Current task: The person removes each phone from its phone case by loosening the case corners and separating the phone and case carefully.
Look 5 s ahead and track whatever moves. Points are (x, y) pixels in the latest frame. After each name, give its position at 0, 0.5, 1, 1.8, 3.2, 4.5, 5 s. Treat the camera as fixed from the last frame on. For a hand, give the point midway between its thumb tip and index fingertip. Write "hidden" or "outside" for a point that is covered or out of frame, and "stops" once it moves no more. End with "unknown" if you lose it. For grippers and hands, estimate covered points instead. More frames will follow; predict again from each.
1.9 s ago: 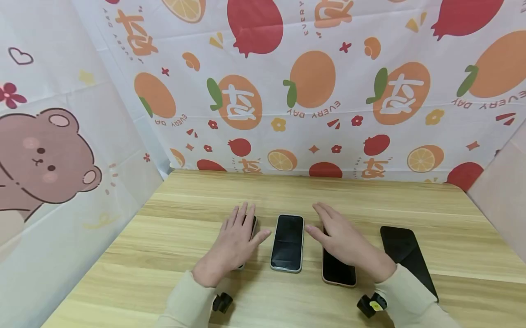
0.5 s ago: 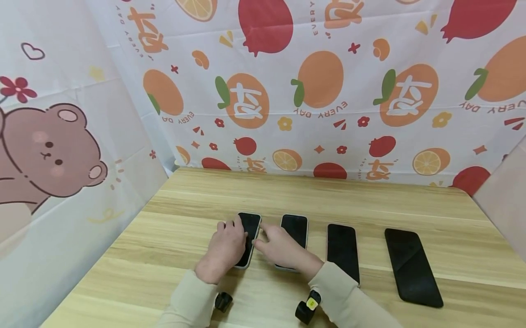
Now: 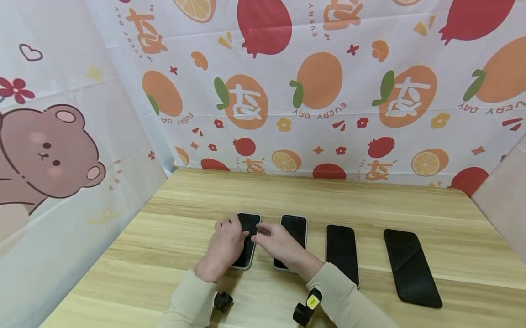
black-screen smartphone: (246, 241) (248, 237) (251, 236) (277, 232) (329, 239) (319, 228) (310, 218)
light blue phone case: (246, 241) (246, 238) (248, 236) (273, 232) (316, 241) (308, 229) (300, 219)
left hand: (227, 229) (228, 222) (229, 220) (256, 215) (299, 221) (290, 213) (279, 206)
right hand: (239, 231) (242, 227) (246, 223) (277, 208) (318, 209) (308, 212) (295, 233)

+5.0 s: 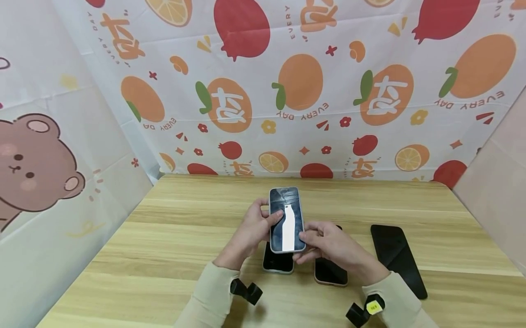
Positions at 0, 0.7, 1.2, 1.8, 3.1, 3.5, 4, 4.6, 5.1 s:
black-screen smartphone: (287, 220) (284, 217) (284, 216) (283, 216) (292, 215) (289, 213) (291, 208) (291, 199) (290, 197)
light blue phone case: (287, 220) (283, 219) (284, 220) (283, 221) (288, 218) (269, 218) (261, 218) (245, 222) (233, 236)
left hand: (266, 208) (264, 207) (264, 206) (262, 208) (265, 207) (254, 208) (242, 209) (225, 212) (215, 223)
right hand: (282, 235) (281, 234) (281, 234) (286, 233) (289, 225) (286, 223) (288, 216) (290, 204) (285, 200)

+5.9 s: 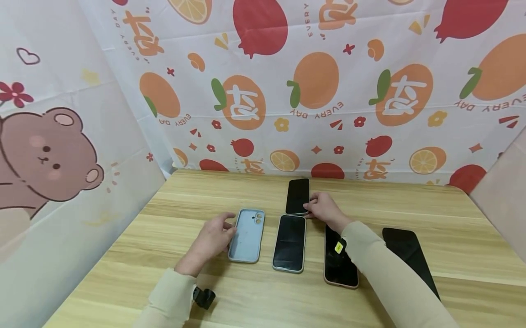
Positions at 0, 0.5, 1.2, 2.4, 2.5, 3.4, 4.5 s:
black-screen smartphone: (289, 243) (289, 243) (289, 243) (289, 243) (296, 245) (297, 243) (299, 248)
light blue phone case: (289, 245) (289, 245) (289, 245) (289, 245) (296, 246) (297, 245) (299, 250)
left hand: (221, 224) (221, 221) (247, 211) (268, 231) (268, 230) (270, 226) (277, 228)
right hand: (292, 205) (294, 202) (296, 205) (291, 230) (291, 229) (292, 228) (294, 225)

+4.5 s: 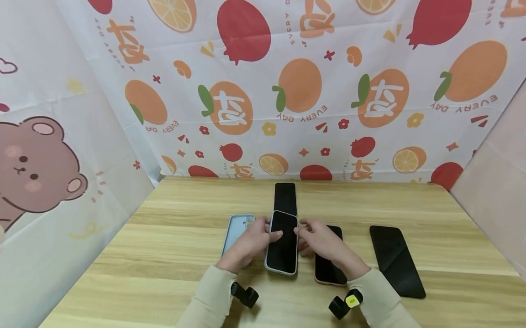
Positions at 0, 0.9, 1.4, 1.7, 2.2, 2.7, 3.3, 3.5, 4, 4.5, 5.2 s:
black-screen smartphone: (283, 242) (289, 246) (290, 242) (290, 242) (288, 236) (287, 231) stops
light blue phone case: (283, 244) (289, 248) (290, 244) (290, 243) (288, 238) (287, 233) stops
left hand: (267, 229) (276, 228) (276, 226) (276, 227) (272, 222) stops
right hand: (283, 226) (291, 218) (293, 212) (293, 211) (287, 220) (285, 240) (287, 241) (287, 244) (286, 244) (286, 243) (289, 238)

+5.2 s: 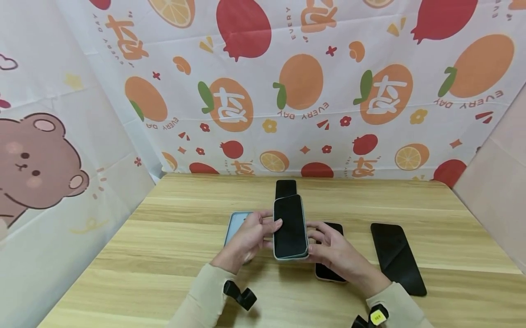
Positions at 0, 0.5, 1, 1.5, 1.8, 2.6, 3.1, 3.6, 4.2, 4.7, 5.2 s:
black-screen smartphone: (290, 226) (288, 224) (287, 225) (293, 231) (294, 229) (297, 228) (303, 222) (312, 210) (317, 200) stops
light blue phone case: (290, 229) (286, 227) (284, 228) (291, 235) (290, 234) (296, 233) (286, 232) (284, 231) (281, 240) (277, 245) (277, 247)
left hand: (270, 217) (267, 216) (267, 217) (270, 221) (271, 221) (271, 220) (265, 218) (258, 218) (256, 226) (256, 229) (257, 232)
right hand: (289, 236) (291, 241) (289, 239) (293, 245) (293, 246) (292, 236) (299, 229) (308, 217) (312, 204) stops

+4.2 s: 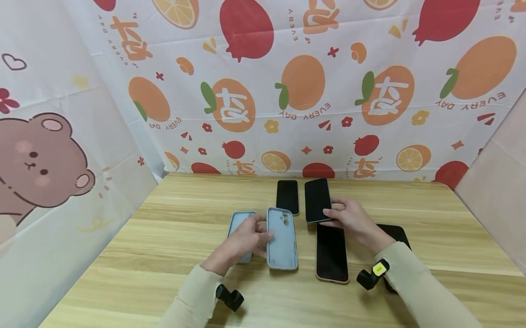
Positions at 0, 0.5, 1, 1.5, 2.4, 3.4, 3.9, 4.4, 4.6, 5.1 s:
left hand: (258, 225) (258, 229) (259, 232) (260, 231) (298, 221) (309, 232) (308, 229) (309, 230) (313, 231) (317, 235)
right hand: (313, 204) (309, 201) (312, 202) (320, 193) (327, 220) (327, 232) (326, 231) (324, 230) stops

